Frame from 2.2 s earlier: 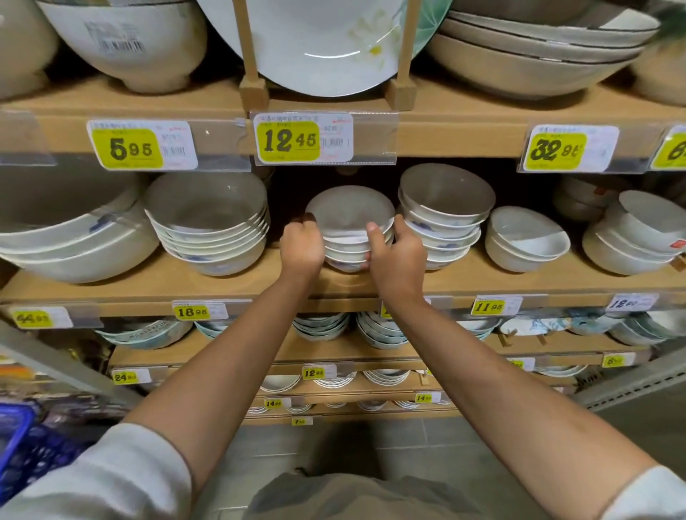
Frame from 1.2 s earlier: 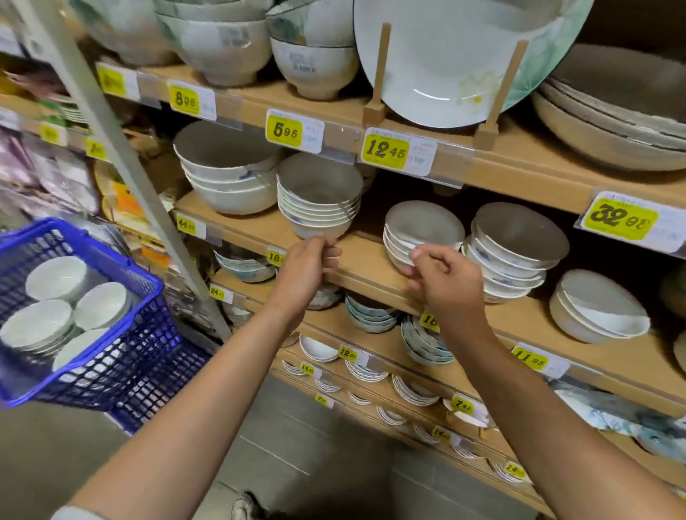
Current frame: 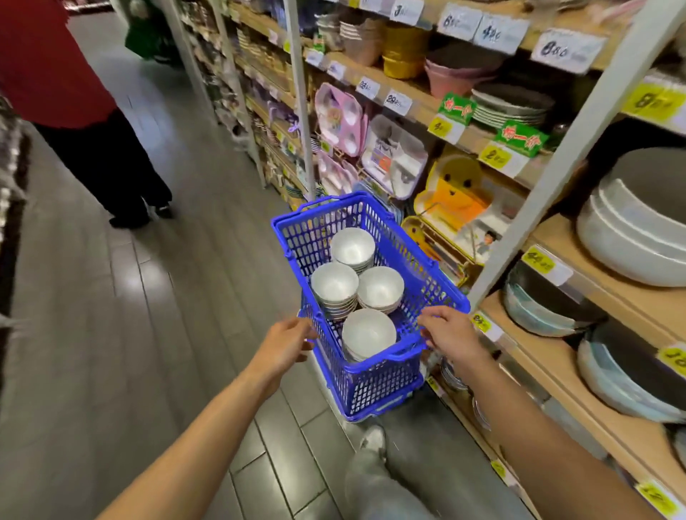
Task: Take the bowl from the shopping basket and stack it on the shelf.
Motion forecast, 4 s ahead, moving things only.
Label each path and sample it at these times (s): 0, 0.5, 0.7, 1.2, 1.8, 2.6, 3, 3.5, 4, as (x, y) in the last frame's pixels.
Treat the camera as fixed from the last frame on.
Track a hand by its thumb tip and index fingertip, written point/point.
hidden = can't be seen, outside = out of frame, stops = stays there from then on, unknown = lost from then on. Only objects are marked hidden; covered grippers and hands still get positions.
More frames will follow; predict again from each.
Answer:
white ceramic bowl: (369, 333) (369, 333) (369, 332) (370, 334) (382, 299) (400, 246) (490, 316) outside outside
left hand: (307, 323)/(318, 328) (346, 292)/(352, 293) (358, 310)/(357, 316) (363, 316)/(359, 324) (366, 284)/(368, 287) (386, 232)/(393, 240) (473, 281)/(490, 292) outside outside
right hand: (415, 317)/(417, 314) (385, 307)/(386, 309) (386, 322)/(396, 325) (392, 329)/(398, 334) (410, 300)/(411, 306) (432, 255)/(427, 265) (547, 331)/(528, 331) outside outside

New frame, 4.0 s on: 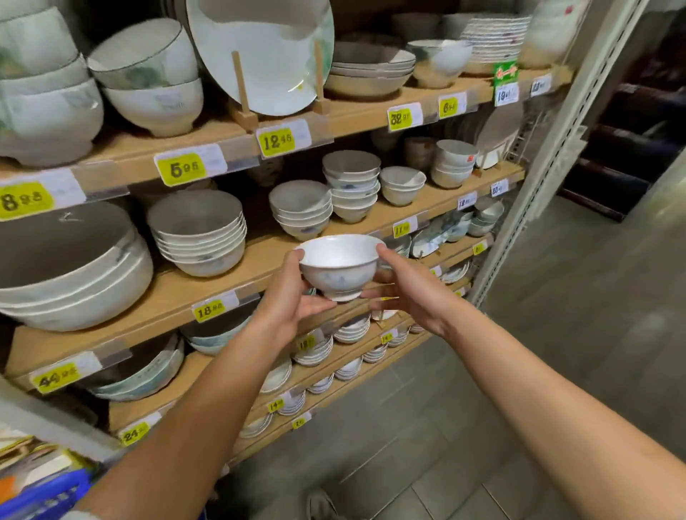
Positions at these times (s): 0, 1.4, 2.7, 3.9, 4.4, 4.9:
white ceramic bowl: (340, 265) (300, 186) stops
left hand: (304, 251)/(315, 256) (272, 193)/(272, 199) (265, 253)/(277, 254) outside outside outside
right hand: (376, 246)/(360, 253) (326, 182)/(326, 194) (329, 222)/(322, 228) outside outside outside

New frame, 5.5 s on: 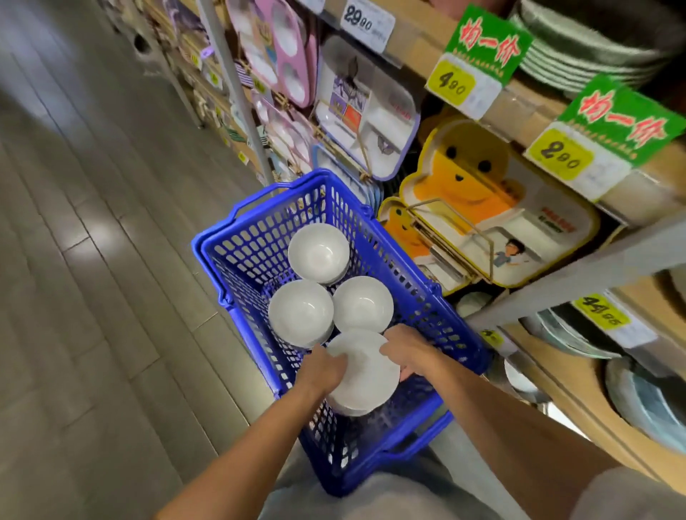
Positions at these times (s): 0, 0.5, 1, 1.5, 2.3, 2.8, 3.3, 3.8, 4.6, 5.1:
white ceramic bowl: (361, 370) (414, 357) outside hidden hidden outside outside outside stops
left hand: (342, 358)/(336, 359) (387, 348)/(405, 319) outside unknown
right hand: (388, 355)/(383, 357) (458, 366)/(454, 365) outside unknown

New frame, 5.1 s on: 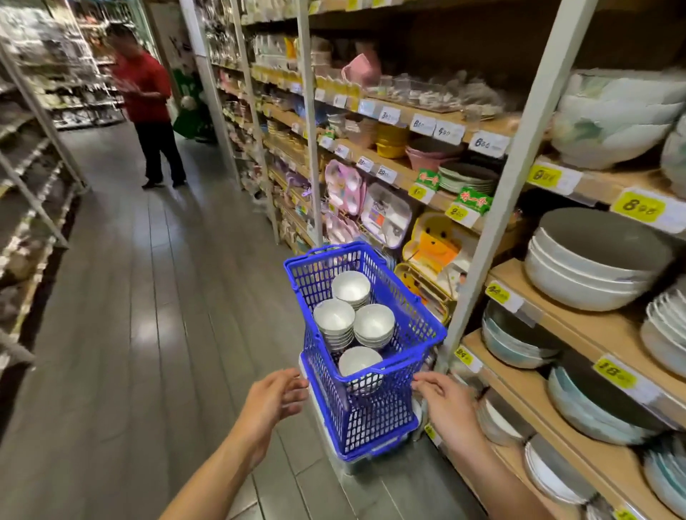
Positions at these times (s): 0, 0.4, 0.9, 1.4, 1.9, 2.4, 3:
white ceramic bowl: (360, 365) (360, 365) (360, 365) (362, 362) (364, 345) (378, 290) (501, 318)
left hand: (294, 374)/(305, 376) (301, 334)/(310, 336) (348, 322)/(352, 319) (353, 353)/(345, 361) (352, 334)/(349, 344) (369, 283)/(373, 282) (488, 292)/(504, 296)
right hand: (415, 386)/(410, 380) (386, 349)/(382, 345) (376, 342)/(381, 345) (379, 359)/(387, 364) (385, 345)/(387, 353) (407, 303)/(401, 309) (555, 337)/(538, 336)

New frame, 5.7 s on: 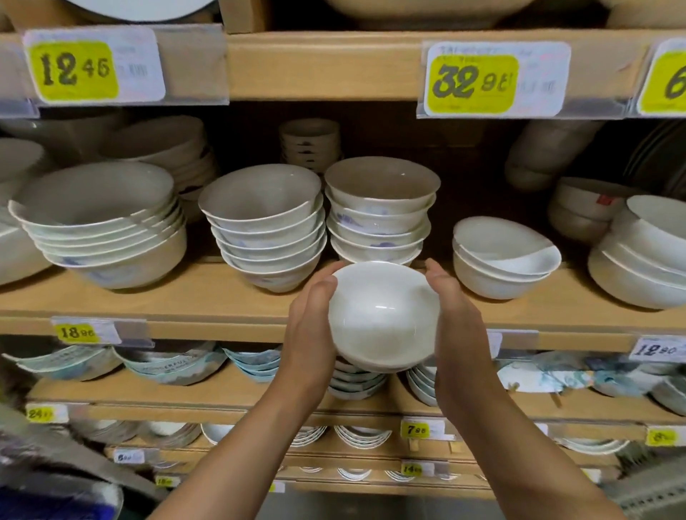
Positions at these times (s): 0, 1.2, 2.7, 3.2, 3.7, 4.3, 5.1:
white ceramic bowl: (384, 315) (387, 251) (375, 254) stops
stack of blue-flowered white bowls: (379, 210) (372, 177) (365, 172) stops
left hand: (332, 273)/(360, 260) (346, 232)/(372, 234) unknown
right hand: (433, 270)/(416, 247) (421, 223)/(407, 216) unknown

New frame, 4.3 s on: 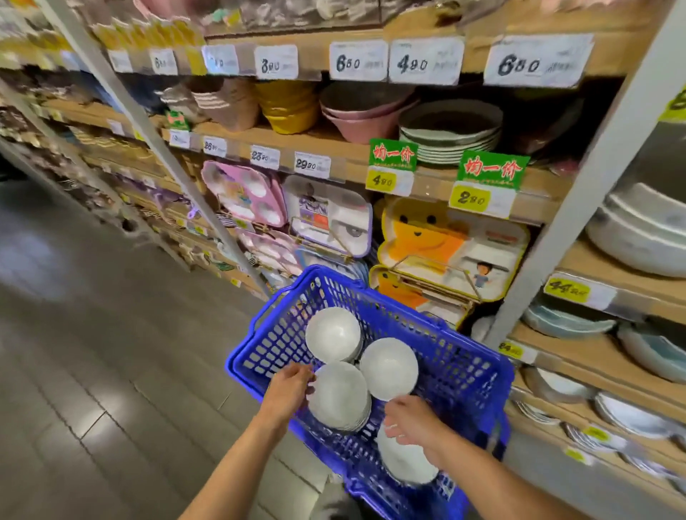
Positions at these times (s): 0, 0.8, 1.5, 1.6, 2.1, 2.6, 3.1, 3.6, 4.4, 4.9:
white ceramic bowl: (339, 393) (336, 392) (339, 374) (345, 359) (422, 354) outside hidden hidden outside outside
left hand: (309, 370)/(316, 378) (325, 376)/(328, 365) (322, 353)/(335, 345) (328, 341)/(342, 332) (403, 301)/(423, 306) outside unknown
right hand: (393, 415)/(390, 413) (358, 398)/(363, 402) (370, 382)/(376, 375) (376, 370)/(379, 361) (474, 366)/(458, 344) unknown

